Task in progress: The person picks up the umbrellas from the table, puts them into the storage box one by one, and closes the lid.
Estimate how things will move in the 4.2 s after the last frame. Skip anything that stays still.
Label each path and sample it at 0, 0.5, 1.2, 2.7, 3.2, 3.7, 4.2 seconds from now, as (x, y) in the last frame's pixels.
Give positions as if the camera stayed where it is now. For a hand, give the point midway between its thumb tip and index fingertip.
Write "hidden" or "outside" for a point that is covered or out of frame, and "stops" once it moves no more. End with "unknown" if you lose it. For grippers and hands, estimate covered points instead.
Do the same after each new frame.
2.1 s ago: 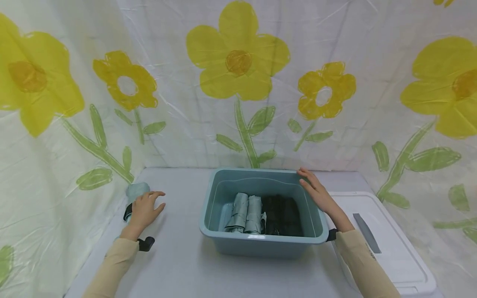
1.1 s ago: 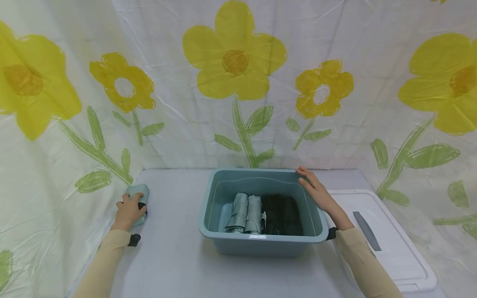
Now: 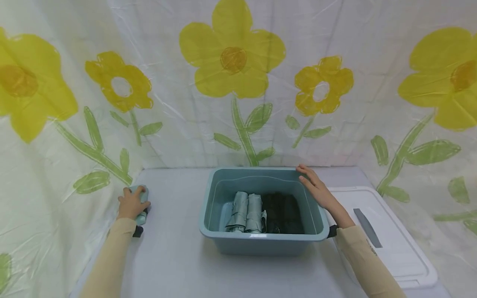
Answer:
light blue folded umbrella with black lining: (139, 204) (141, 206) (145, 205) (166, 193) (177, 188) (189, 185) (202, 186)
left hand: (143, 197) (144, 198) (149, 194) (170, 181) (181, 177) (193, 173) (206, 173)

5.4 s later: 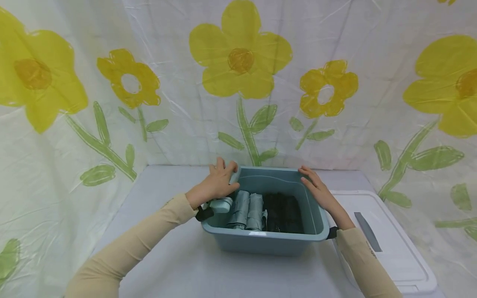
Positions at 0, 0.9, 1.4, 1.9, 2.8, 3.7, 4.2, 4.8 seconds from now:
light blue folded umbrella with black lining: (227, 190) (230, 194) (230, 199) (229, 202) (229, 204) stops
left hand: (234, 177) (240, 183) (240, 191) (239, 195) (238, 199) (237, 201) (236, 200) (234, 189)

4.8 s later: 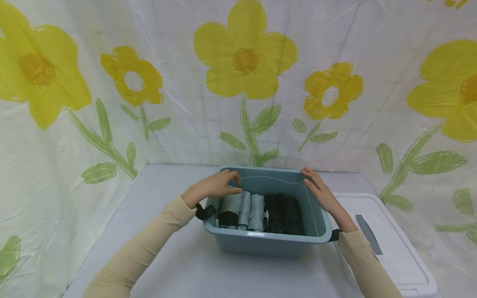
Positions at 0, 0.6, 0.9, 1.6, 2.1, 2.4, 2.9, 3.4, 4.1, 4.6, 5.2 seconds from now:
left hand: (237, 189) (226, 182) (222, 183) stops

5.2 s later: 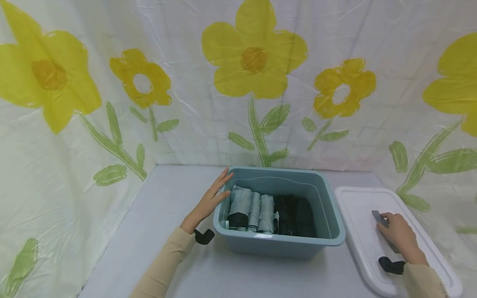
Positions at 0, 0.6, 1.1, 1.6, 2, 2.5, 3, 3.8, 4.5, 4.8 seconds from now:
white box lid with gray handle: (388, 233) (390, 228) (390, 222) (392, 212) (391, 205) (391, 199) (386, 197) (369, 198) (353, 197) (345, 195)
right hand: (379, 221) (379, 216) (377, 210) (378, 200) (377, 193) (378, 187) (372, 188) (354, 191) (336, 193) (328, 192)

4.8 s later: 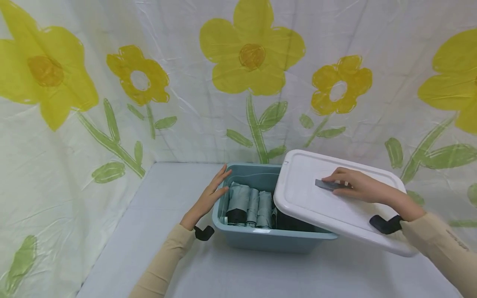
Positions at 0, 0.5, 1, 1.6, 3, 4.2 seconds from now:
white box lid with gray handle: (342, 190) (329, 191) (312, 191) (295, 192) (276, 195) (276, 195)
right hand: (325, 188) (313, 190) (296, 189) (279, 192) (287, 186) (319, 181)

